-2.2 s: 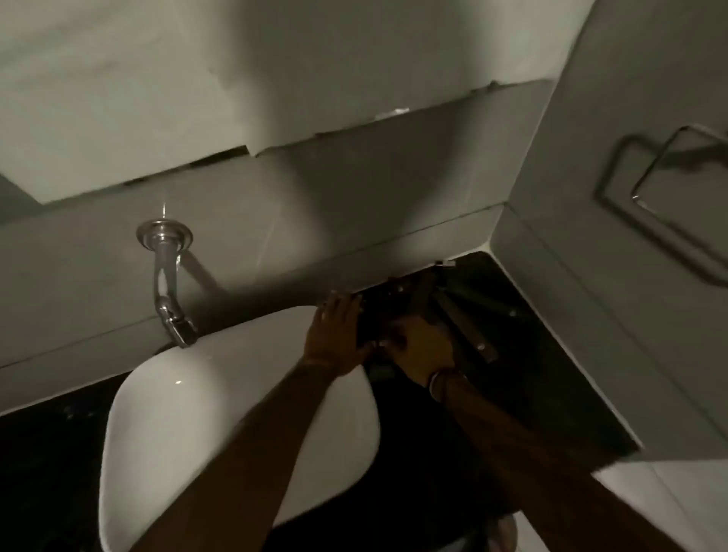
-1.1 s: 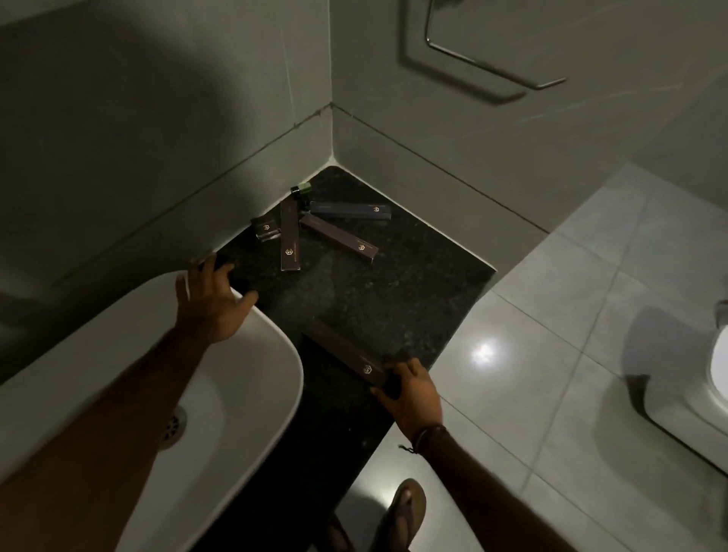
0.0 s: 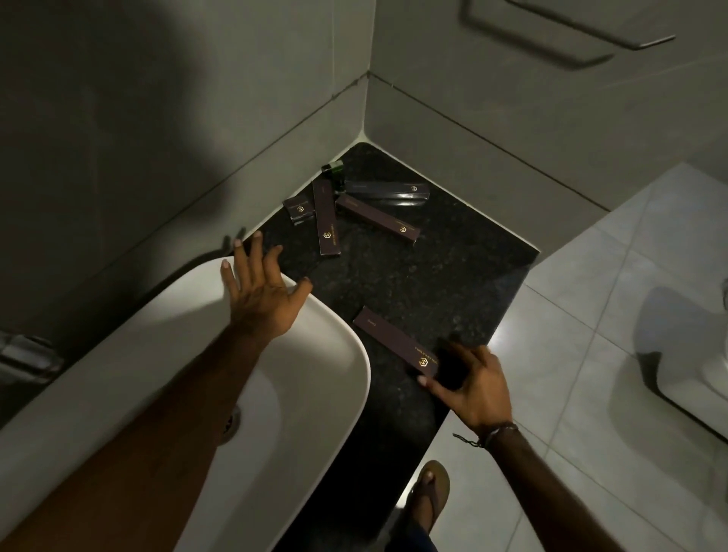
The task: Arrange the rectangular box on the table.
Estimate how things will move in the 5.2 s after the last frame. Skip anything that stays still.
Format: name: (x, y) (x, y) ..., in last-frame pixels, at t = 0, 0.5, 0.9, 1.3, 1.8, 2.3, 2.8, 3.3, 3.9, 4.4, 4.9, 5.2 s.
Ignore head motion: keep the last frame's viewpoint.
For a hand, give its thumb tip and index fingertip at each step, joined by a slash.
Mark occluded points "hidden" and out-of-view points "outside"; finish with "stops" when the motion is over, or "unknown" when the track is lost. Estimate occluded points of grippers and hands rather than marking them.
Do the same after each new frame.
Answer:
long maroon box: (325, 217) (324, 212) (384, 273) (410, 309) (413, 313) (413, 313) (413, 313) (413, 313) (413, 310) (414, 312) stops
narrow long maroon box: (379, 217) (379, 217) (379, 217) (379, 217) (379, 217) (381, 221) (431, 267) (436, 275) (437, 275) (437, 275) (434, 275) (435, 282)
right hand: (425, 380)/(447, 349) (317, 245)/(346, 226) (409, 308)/(418, 290) (443, 339)/(448, 318) (453, 302)/(469, 289) (414, 250)/(423, 238) (465, 302)/(472, 288) (468, 311)/(492, 283) (443, 343)/(454, 321) (441, 345)/(453, 322) (461, 306)/(470, 291) (467, 311)/(473, 296)

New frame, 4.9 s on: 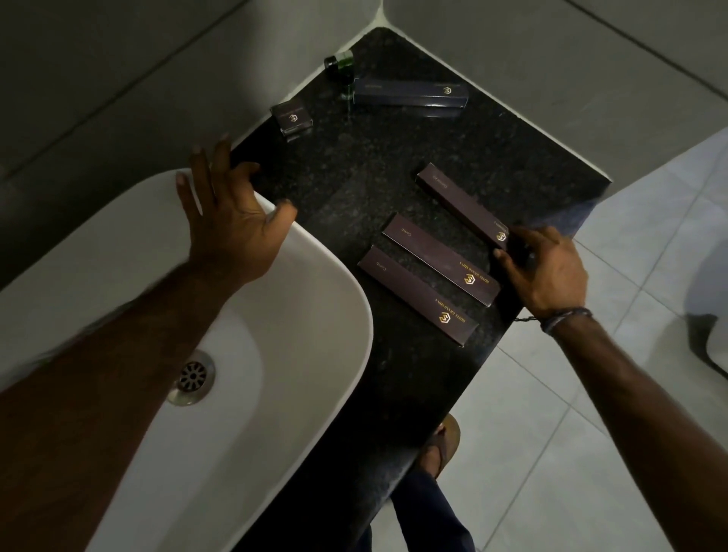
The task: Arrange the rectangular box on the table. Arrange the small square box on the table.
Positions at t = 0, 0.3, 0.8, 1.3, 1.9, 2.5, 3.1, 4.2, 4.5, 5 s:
long dark blue box: (411, 92) (411, 92) (411, 92) (404, 88) (492, 186) stops
small square maroon box: (292, 116) (292, 116) (292, 116) (292, 116) (292, 116) (292, 116) (292, 116) (362, 198) (362, 200) hidden
right hand: (500, 250)/(513, 231) (507, 257)/(516, 238) (511, 233)/(548, 200) (434, 109)/(427, 77) (523, 215)/(516, 192) (519, 218)/(513, 195) (331, 144)/(337, 126) (358, 210)/(374, 177) (354, 212)/(373, 178) (249, 184)/(234, 156)

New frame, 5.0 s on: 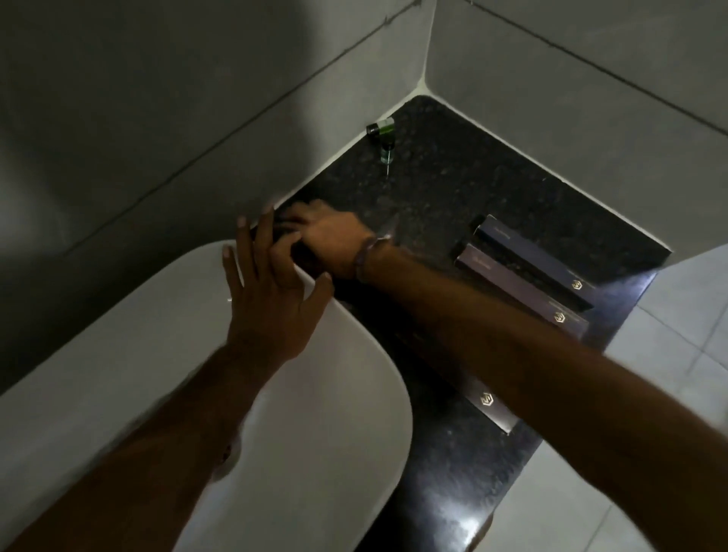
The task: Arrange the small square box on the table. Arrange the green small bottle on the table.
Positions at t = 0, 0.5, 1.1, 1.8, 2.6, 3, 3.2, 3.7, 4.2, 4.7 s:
small square maroon box: hidden hidden (362, 291) (372, 302) stops
small green bottle: (387, 149) (387, 149) (387, 149) (387, 149) (387, 149) (376, 140) (386, 153) (414, 187) (435, 225) (434, 230)
small green bottle: (380, 127) (380, 127) (380, 127) (380, 127) (380, 127) (380, 127) (380, 127) (380, 127) (380, 127) (410, 147)
right hand: (289, 249)/(276, 221) (303, 248)/(291, 235) (351, 308)/(353, 256) (367, 321)/(388, 293) (374, 168)/(393, 143) (367, 157)/(393, 126) (363, 148)/(380, 122) (405, 206)/(416, 189) (424, 239)/(445, 200) (377, 134)/(375, 120)

